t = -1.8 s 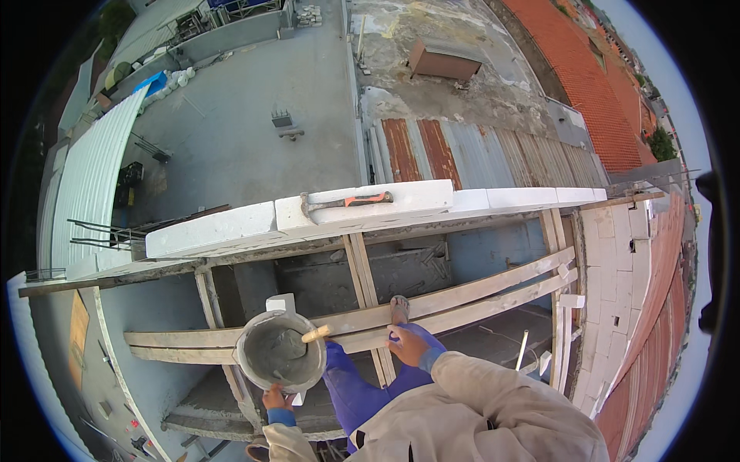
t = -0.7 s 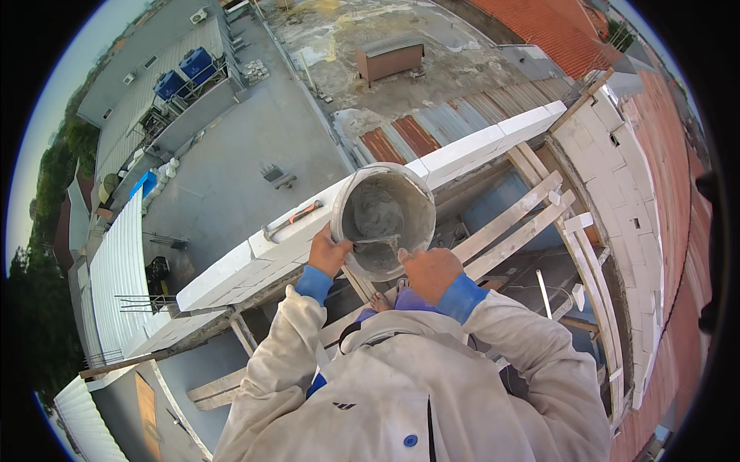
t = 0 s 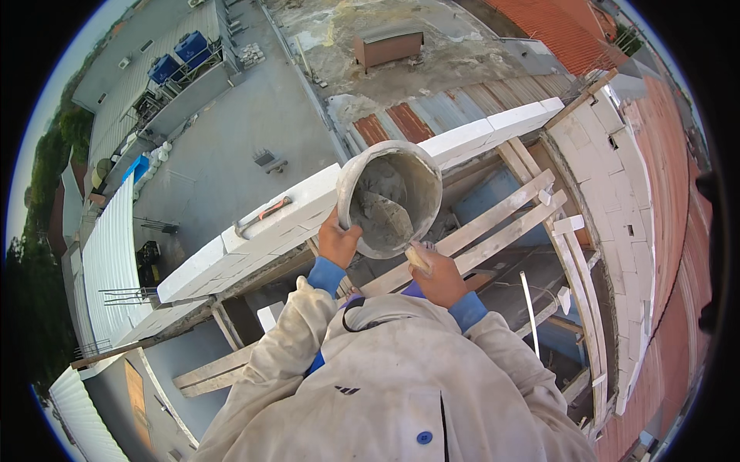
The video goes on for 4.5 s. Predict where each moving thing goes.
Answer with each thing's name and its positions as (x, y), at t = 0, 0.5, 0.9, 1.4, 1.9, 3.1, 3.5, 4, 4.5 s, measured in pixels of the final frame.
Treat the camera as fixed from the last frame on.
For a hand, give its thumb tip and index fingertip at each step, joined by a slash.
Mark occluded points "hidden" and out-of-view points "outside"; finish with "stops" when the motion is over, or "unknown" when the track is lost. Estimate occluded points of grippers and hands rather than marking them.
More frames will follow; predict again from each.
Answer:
grey mortar bucket: (390, 199) (409, 211) (387, 253) (380, 222) (392, 230) (392, 271) (396, 242) (427, 196) (412, 216)
wooden-handled trowel: (393, 228) (417, 236) (426, 234) (408, 227) (414, 257) (403, 158) (446, 155) (437, 230) (444, 212)
left hand: (357, 226)/(351, 197) (393, 246)/(379, 230) (387, 279)/(373, 274) (379, 250)/(366, 242) (393, 256)/(376, 250) (396, 291)/(381, 293) (398, 263)/(384, 262) (422, 220)/(410, 214) (412, 237)/(399, 233)
right hand: (409, 270)/(410, 245) (464, 241)/(449, 241) (461, 230)/(450, 235) (430, 240)/(422, 228) (426, 254)/(418, 247) (416, 168)/(411, 161) (458, 174)/(455, 163) (460, 224)/(453, 214) (467, 204)/(457, 207)

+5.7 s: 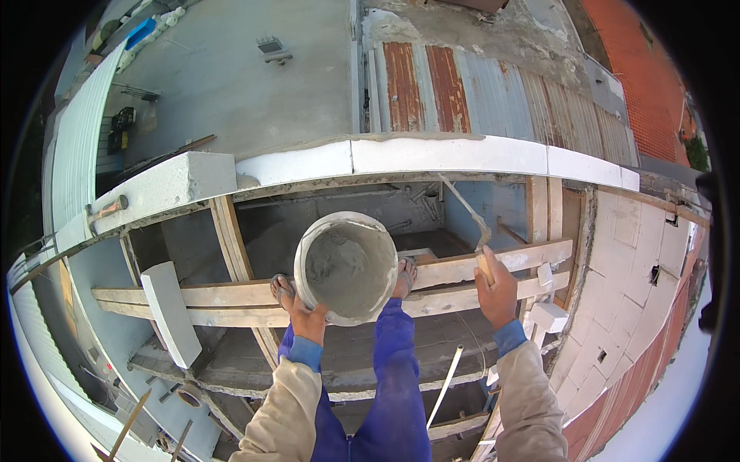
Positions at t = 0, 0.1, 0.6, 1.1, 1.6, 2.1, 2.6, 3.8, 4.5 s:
grey mortar bucket: (346, 268) (358, 260) (377, 248) (330, 251) (337, 273) (328, 275) (315, 254) (305, 280) (307, 279)
wooden-handled trowel: (474, 216) (405, 270) (374, 278) (429, 244) (453, 162) (406, 155) (338, 254) (422, 164) (340, 175)
left hand: (323, 304)/(310, 282) (331, 293)/(319, 269) (340, 284)/(331, 255) (306, 289)/(295, 266) (317, 303)/(307, 284) (307, 308)/(299, 290) (298, 287)/(291, 272) (292, 316)/(282, 300) (292, 316)/(284, 300)
right hand: (479, 267)/(486, 244) (438, 309)/(439, 285) (382, 318)/(385, 295) (436, 303)/(415, 284) (438, 192)/(449, 183) (401, 191)/(408, 182) (368, 294)/(364, 275) (406, 205)/(409, 195) (354, 208)/(357, 196)

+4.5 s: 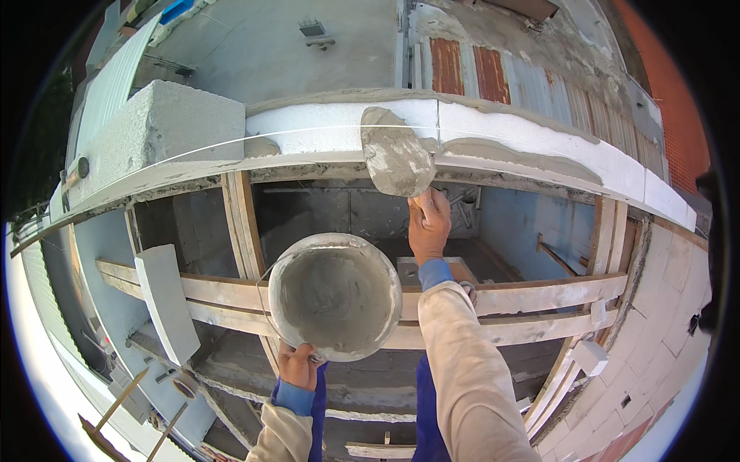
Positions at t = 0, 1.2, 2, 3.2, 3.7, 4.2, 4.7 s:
grey mortar bucket: (335, 297) (322, 280) (311, 318) (345, 326) (371, 307) (360, 283) (258, 297)
wooden-handled trowel: (399, 158) (352, 313) (344, 175) (454, 191) (449, 209) (373, 332) (316, 234)
left hand: (310, 347)/(301, 322) (288, 323)/(288, 309) (289, 355)/(284, 342) (318, 363)/(308, 342) (343, 350)/(329, 327) (323, 333)/(308, 308) (241, 352)/(229, 329)
right hand: (413, 207)/(420, 191) (414, 372)/(381, 360) (369, 222)/(369, 202) (467, 245)/(469, 240) (465, 264)/(460, 261) (399, 378)/(406, 357) (333, 320)/(325, 301)

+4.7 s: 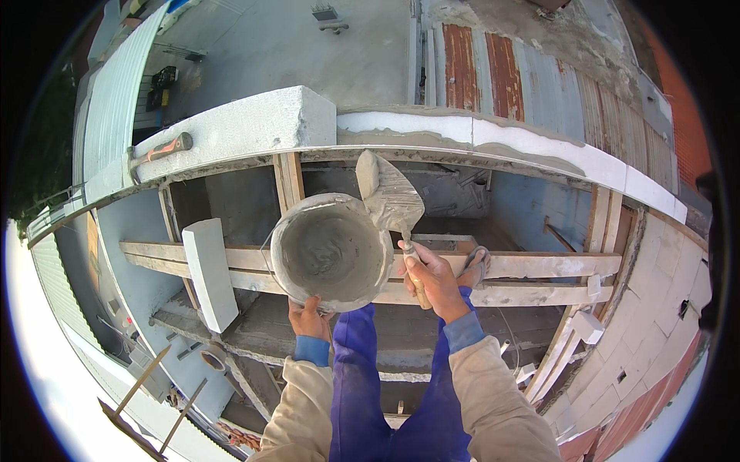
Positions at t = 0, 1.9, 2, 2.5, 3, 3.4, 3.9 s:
grey mortar bucket: (331, 253) (305, 251) (300, 260) (295, 290) (298, 282) (293, 291) (302, 285)
wooden-handled trowel: (394, 202) (374, 218) (370, 178) (332, 166) (327, 194) (340, 151) (341, 151)
left hand: (317, 298)/(302, 281) (292, 289)/(282, 271) (287, 299)/(275, 282) (286, 324)/(278, 309) (285, 320)/(276, 302) (281, 326)/(273, 310) (290, 323)/(282, 305)
right hand: (407, 258)/(397, 248) (386, 273)/(376, 261) (370, 232)/(366, 221) (311, 228)/(335, 211) (305, 250)/(323, 230) (318, 204)/(335, 183) (301, 194)/(324, 181)

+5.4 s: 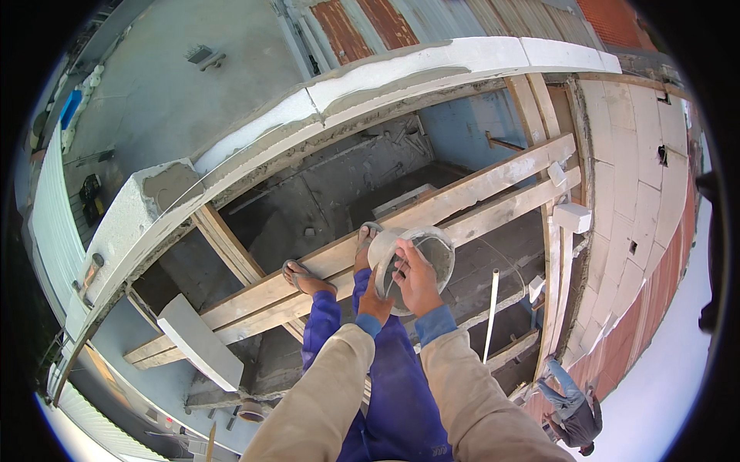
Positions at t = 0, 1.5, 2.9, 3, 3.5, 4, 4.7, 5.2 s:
grey mortar bucket: (414, 266) (431, 256) stops
wooden-handled trowel: (405, 263) (444, 256) stops
long white concrete block: (200, 342) (200, 342) (205, 335) (207, 336) (229, 356) (318, 393) (373, 450) (356, 456)
left hand: (391, 297)/(374, 267) (327, 396)/(303, 382) (226, 353)/(203, 352) (229, 359)/(204, 354) (251, 373)/(221, 352) (312, 416)/(286, 383) (329, 459)/(316, 433) outside/(306, 444)
right hand: (414, 247)/(403, 249) (402, 315)/(406, 290) (278, 345)/(283, 334) (274, 352)/(276, 340) (227, 379)/(210, 362) (319, 413)/(295, 391) outside/(364, 457) outside

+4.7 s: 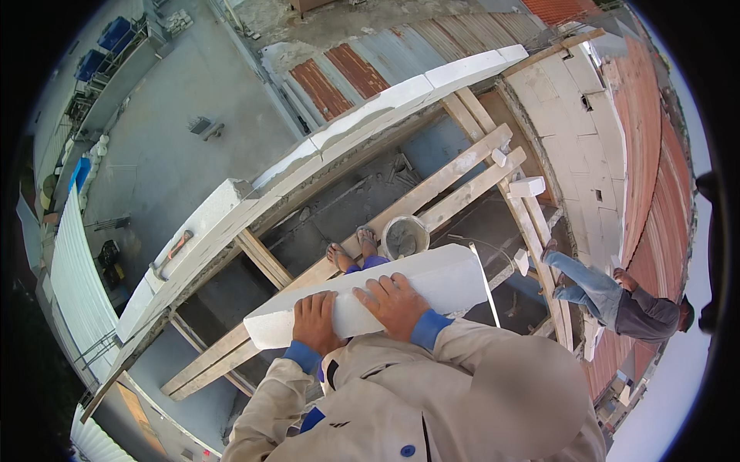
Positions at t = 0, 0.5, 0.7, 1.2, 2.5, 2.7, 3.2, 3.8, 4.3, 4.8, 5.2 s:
long white concrete block: (368, 298) (358, 309) (362, 302) (402, 249) (309, 130) (309, 127) (310, 133) (310, 134) (288, 154) (303, 143) (316, 133)
left hand: (346, 338)/(333, 293) (343, 350)/(328, 309) (353, 345)/(337, 302) (390, 292)/(381, 242) (305, 149)/(294, 115) (293, 154)/(285, 118) (287, 160)/(279, 125) (290, 162)/(279, 128) (247, 206)/(235, 168) (245, 206)/(234, 171) (239, 195)/(227, 175)
right hand: (377, 316)/(360, 289) (376, 330)/(351, 301) (387, 322)/(360, 294) (456, 260)/(429, 222) (356, 117)/(326, 94) (348, 118)/(319, 96) (341, 125)/(313, 103) (340, 127)/(311, 106) (342, 127)/(313, 106) (343, 130)/(315, 108) (374, 86)/(377, 71)

